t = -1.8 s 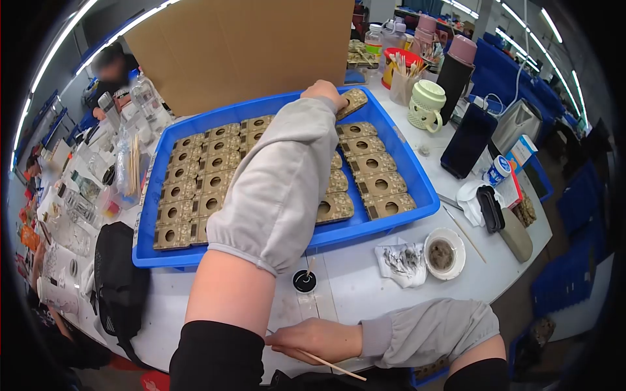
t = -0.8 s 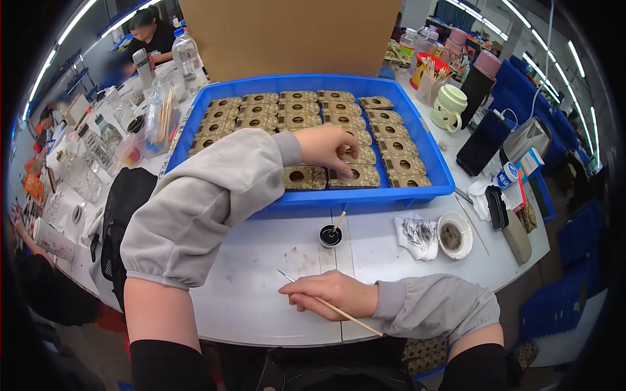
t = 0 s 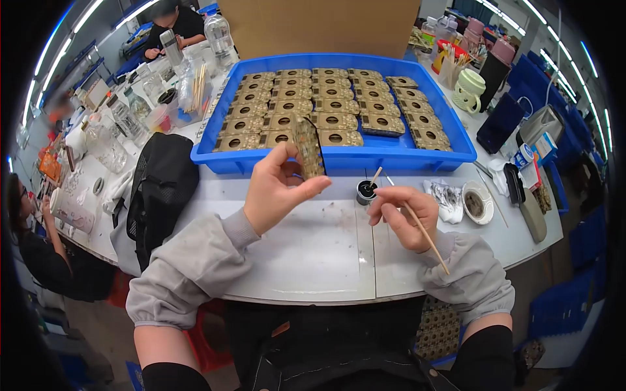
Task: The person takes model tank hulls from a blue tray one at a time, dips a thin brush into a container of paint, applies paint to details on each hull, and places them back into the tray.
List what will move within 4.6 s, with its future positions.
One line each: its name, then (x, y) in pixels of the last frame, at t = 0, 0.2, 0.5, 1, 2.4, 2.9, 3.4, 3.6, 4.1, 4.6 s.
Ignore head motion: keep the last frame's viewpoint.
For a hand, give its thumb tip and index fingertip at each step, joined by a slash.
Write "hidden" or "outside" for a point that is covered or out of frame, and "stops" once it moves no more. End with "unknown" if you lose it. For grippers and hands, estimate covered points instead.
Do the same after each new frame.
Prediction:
camouflage model tank hull: (308, 151) (318, 186) (331, 201) (341, 216) (340, 230) stops
thin wooden paintbrush: (418, 223) (431, 202) (431, 169) (421, 164) hidden (413, 166) (413, 165) (413, 165) (418, 179) (411, 208)
left hand: (317, 185)/(307, 162) (324, 219)/(315, 191) (331, 234)/(325, 205) (350, 242)/(337, 179) (339, 259)/(343, 196) stops
right hand: (383, 209)/(375, 195) (400, 176)/(391, 162) (401, 167)/(394, 164) (387, 169)/(388, 176) unknown

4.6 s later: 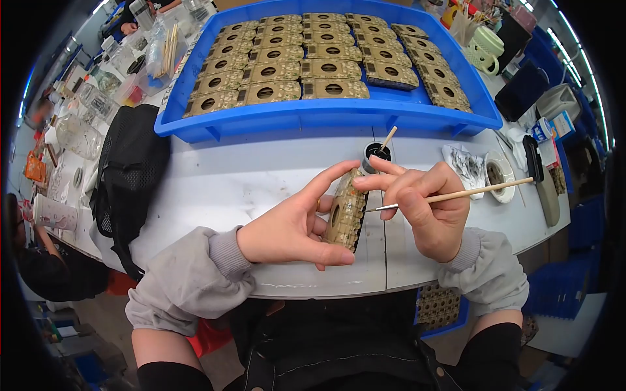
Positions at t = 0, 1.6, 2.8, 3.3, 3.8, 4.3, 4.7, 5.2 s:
camouflage model tank hull: (346, 212) (344, 227) (344, 226) (344, 226) (346, 225) (347, 224) (348, 226) (280, 203)
thin wooden paintbrush: (450, 195) (441, 207) hidden hidden (453, 189) hidden hidden hidden
left hand: (342, 260)/(352, 166) (342, 270)/(365, 184) (343, 270)/(365, 183) (343, 269)/(365, 184) (343, 270)/(370, 183) (335, 275)/(361, 181) (342, 276)/(363, 180) (282, 248)/(297, 173)
right hand: (400, 198)/(415, 197) (379, 216)/(397, 214) unknown

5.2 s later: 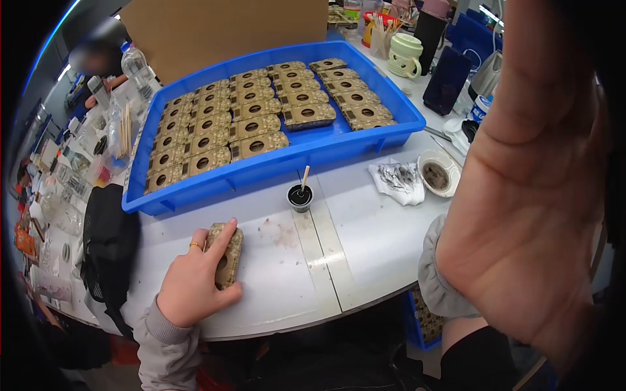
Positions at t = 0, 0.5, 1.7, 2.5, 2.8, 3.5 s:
camouflage model tank hull: (225, 254) (215, 261) (215, 261) (242, 239) (240, 244) (249, 241)
thin wooden paintbrush: hidden hidden hidden (360, 157) (341, 154) (335, 165)
left hand: (237, 292)/(232, 227) outside/(107, 390) (77, 210)/(42, 120) (269, 244)/(252, 217) (257, 250)/(249, 213) (238, 219)/(258, 205)

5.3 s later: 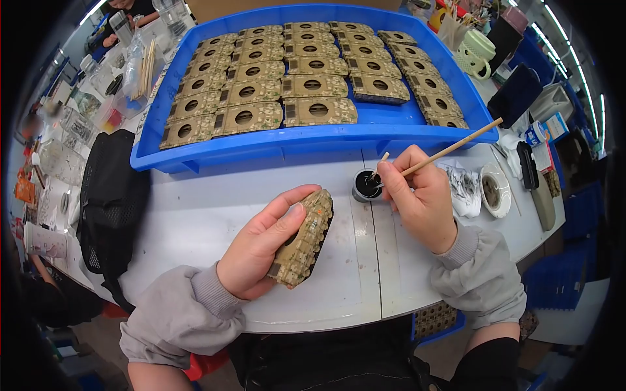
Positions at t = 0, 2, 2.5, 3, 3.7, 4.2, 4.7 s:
thin wooden paintbrush: (438, 154) (427, 274) (427, 274) (427, 275) (430, 268) stops
right hand: (384, 170)/(393, 182) (355, 257)/(368, 259) (351, 258)/(365, 261) (346, 261)/(366, 264) (359, 255)/(375, 252) (346, 261)/(366, 262) (351, 259)/(371, 259)

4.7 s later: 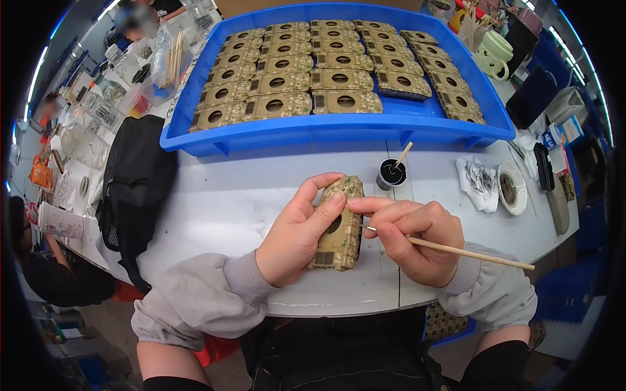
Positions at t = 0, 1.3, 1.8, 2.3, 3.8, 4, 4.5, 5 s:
camouflage model tank hull: hidden (354, 208) (350, 206) (340, 206) (335, 199) (336, 200) (345, 245) (335, 230)
thin wooden paintbrush: (450, 248) (483, 162) (482, 164) (481, 164) (449, 233) (408, 255) (433, 241) (484, 175)
right hand: (376, 236)/(395, 236) (442, 145)/(452, 162) (440, 148)/(450, 164) (438, 148)/(449, 164) (393, 213)/(394, 183) (365, 235)/(375, 207) (390, 237)/(399, 227) (420, 179)/(424, 154)

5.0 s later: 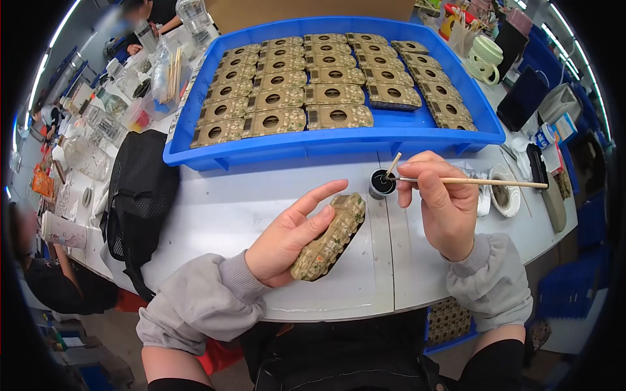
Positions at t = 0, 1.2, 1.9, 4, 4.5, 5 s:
camouflage model tank hull: (329, 238) hidden (331, 243) hidden (333, 257) (337, 248)
thin wooden paintbrush: (467, 181) (438, 146) (455, 181) (444, 231) (444, 231) (446, 201)
right hand: (405, 188)/(408, 164) (394, 166)/(402, 176) (408, 172)/(418, 175) (379, 243)/(394, 244) (379, 242)/(394, 243) (406, 210)/(417, 208)

